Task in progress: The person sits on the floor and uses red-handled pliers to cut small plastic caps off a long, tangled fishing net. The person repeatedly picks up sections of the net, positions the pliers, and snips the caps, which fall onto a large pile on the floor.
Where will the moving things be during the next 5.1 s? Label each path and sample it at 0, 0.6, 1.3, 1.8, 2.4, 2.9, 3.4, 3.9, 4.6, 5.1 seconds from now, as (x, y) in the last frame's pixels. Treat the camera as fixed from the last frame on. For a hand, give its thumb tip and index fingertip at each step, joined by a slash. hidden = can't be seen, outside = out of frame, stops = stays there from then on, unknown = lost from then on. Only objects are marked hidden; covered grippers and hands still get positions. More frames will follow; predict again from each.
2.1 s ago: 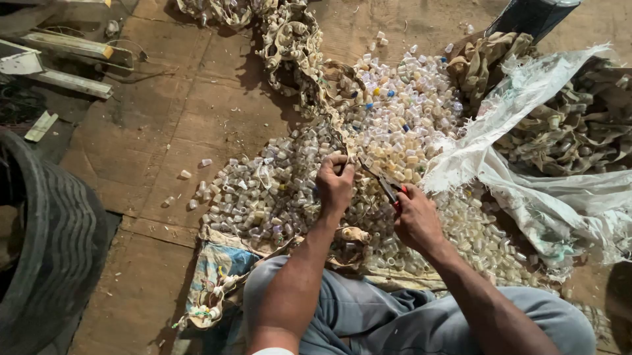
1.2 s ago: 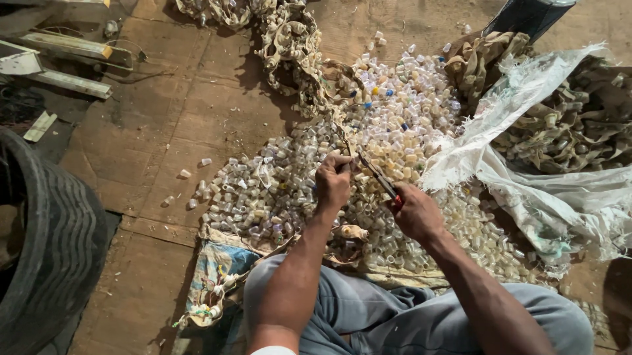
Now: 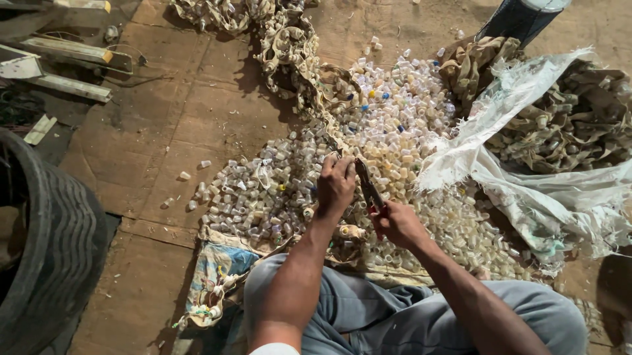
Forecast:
red-handled pliers: (370, 192) (370, 197) (368, 196) (369, 193) (373, 190) (373, 189) (380, 209) (374, 191) (425, 171) (379, 203)
left hand: (351, 164)/(350, 159) (348, 164)/(346, 163) (346, 162)/(344, 157) (351, 164)/(349, 157) (351, 166)/(350, 159) (348, 164)/(349, 158) (336, 162)/(328, 165) (317, 171)/(329, 168) (317, 165)/(317, 173) (334, 170)/(331, 167)
right hand: (377, 212)/(370, 215) (371, 218)/(367, 203) (372, 221)/(365, 216) (373, 221)/(370, 217) (386, 218)/(375, 187) (370, 204)/(372, 213) (373, 214)/(377, 229) (362, 201)/(347, 204) (411, 207)/(406, 186) (382, 229)/(382, 232)

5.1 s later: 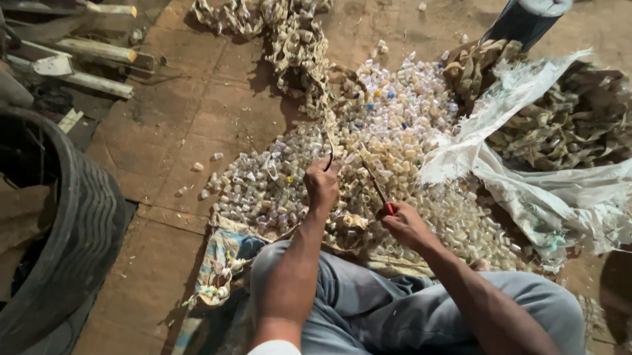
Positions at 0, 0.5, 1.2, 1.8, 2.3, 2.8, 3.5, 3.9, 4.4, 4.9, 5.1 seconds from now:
left hand: (338, 161)/(336, 159) (345, 161)/(340, 157) (349, 165)/(344, 162) (338, 158)/(338, 160) (339, 161)/(340, 160) (353, 170)/(348, 171) (355, 170)/(347, 170) (353, 169)/(346, 169) (356, 176)/(348, 175) (357, 180)/(350, 178) (354, 173)/(349, 171)
right hand: (383, 218)/(382, 221) (382, 217)/(377, 211) (373, 218)/(372, 214) (373, 197)/(373, 210) (369, 205)/(365, 206) (376, 218)/(377, 214) (374, 202)/(370, 189) (375, 210)/(371, 203) (373, 212)/(372, 206) (368, 202)/(379, 208) (370, 200)/(377, 214)

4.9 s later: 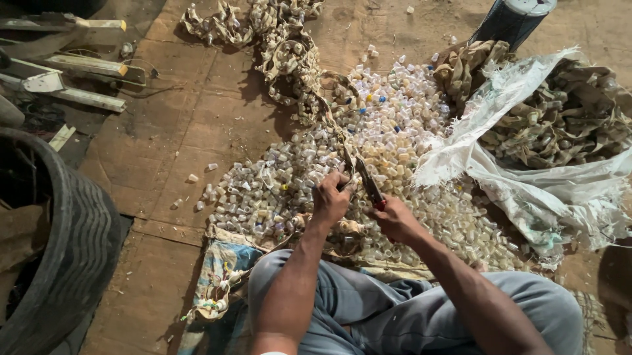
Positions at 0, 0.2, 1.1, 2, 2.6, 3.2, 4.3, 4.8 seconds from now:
red-handled pliers: (372, 191) (373, 191) (396, 186) (385, 199) (389, 210) (393, 198) (373, 201) (374, 199)
long tangled beige net strip: (315, 105) (313, 106) (315, 115) (310, 113) (310, 117) (315, 115) (305, 112) (307, 112)
left hand: (353, 186)/(346, 185) (350, 180)/(344, 177) (360, 218)/(355, 213) (345, 184)/(343, 199) (340, 176)/(346, 182) (335, 190)/(338, 189) (336, 176)/(337, 186) (337, 180)/(334, 191)
right hand: (364, 208)/(376, 214) (367, 206)/(375, 220) (393, 196)/(390, 203) (380, 209)/(376, 211) (385, 235)/(374, 221) (372, 232)/(371, 204) (387, 215)/(386, 187) (394, 210)/(386, 186)

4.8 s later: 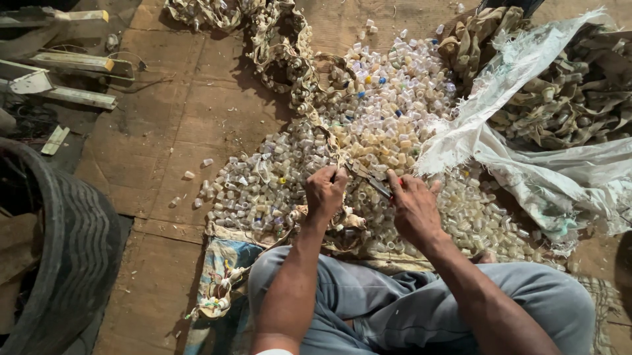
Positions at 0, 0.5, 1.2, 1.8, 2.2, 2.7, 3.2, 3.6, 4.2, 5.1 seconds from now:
red-handled pliers: (380, 186) (368, 198) (365, 192) (364, 198) (365, 198) (371, 196) (374, 191) (376, 189) (375, 192) (383, 199)
left hand: (339, 170)/(337, 181) (333, 163)/(340, 170) (341, 163)/(332, 162) (334, 163)/(334, 171) (340, 165)/(341, 175) (342, 171)/(338, 183) (341, 170)/(340, 179) (340, 168)/(341, 174) (342, 172)/(342, 175) (338, 164)/(338, 168)
right hand: (401, 197)/(392, 172) (365, 213)/(373, 229) (365, 217)/(366, 221) (368, 224)/(368, 223) (369, 223)/(364, 214) (383, 218)/(376, 191) (395, 219)/(379, 190) (391, 208)/(388, 184) (384, 210)/(380, 190) (375, 215)/(373, 218)

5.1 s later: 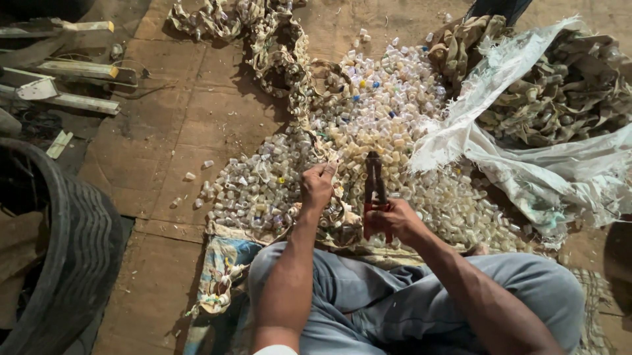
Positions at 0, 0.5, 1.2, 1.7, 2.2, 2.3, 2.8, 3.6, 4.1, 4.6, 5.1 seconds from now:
red-handled pliers: (376, 195) (399, 173) (384, 168) (393, 172) (389, 197) (384, 202) (432, 171) (383, 196) (383, 195) (381, 196) (387, 197)
long tangled beige net strip: (299, 103) (308, 103) (308, 100) (308, 113) (305, 108) stops
left hand: (333, 163)/(333, 167) (341, 181)/(347, 187) (356, 201)/(358, 175) (356, 198)/(359, 193) (355, 182)/(354, 178) (354, 181)/(352, 177) (354, 180)/(351, 173) (342, 175)/(343, 175) (344, 175)/(345, 178) (339, 178)/(345, 177) (331, 171)/(330, 167)
right hand: (369, 211)/(367, 214) (386, 194)/(377, 182) (368, 193)/(374, 184) (376, 194)/(384, 182) (386, 200)/(385, 203) (383, 204)/(383, 206) (416, 196)/(400, 170) (398, 213)/(390, 191) (398, 213)/(391, 191) (394, 212)/(388, 193) (384, 202)/(388, 217)

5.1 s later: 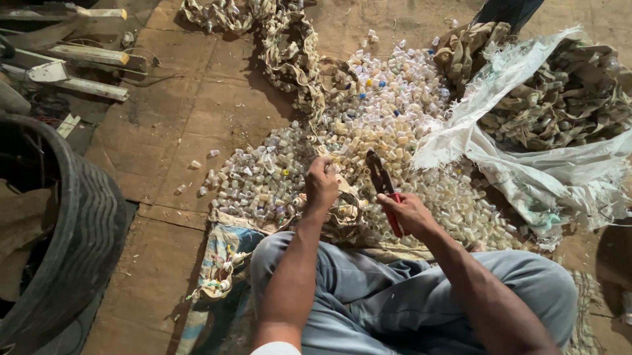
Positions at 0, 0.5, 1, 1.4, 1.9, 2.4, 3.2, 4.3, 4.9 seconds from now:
red-handled pliers: (385, 191) (380, 188) (389, 165) (394, 158) (394, 173) (392, 176) (367, 194) (379, 200) (395, 170)
left hand: (331, 164)/(330, 161) (332, 169)/(331, 164) (354, 188)/(358, 179) (362, 185)/(360, 173) (365, 179)/(363, 176) (353, 172)/(352, 168) (345, 167)/(343, 161) (330, 162)/(328, 160) (354, 179)/(354, 174)
right hand: (382, 196)/(385, 211) (378, 200)/(372, 202) (374, 183)/(382, 178) (382, 181)/(387, 176) (388, 180)/(388, 181) (390, 198)/(388, 183) (379, 225)/(368, 195) (374, 205)/(375, 212) (382, 183)/(385, 177)

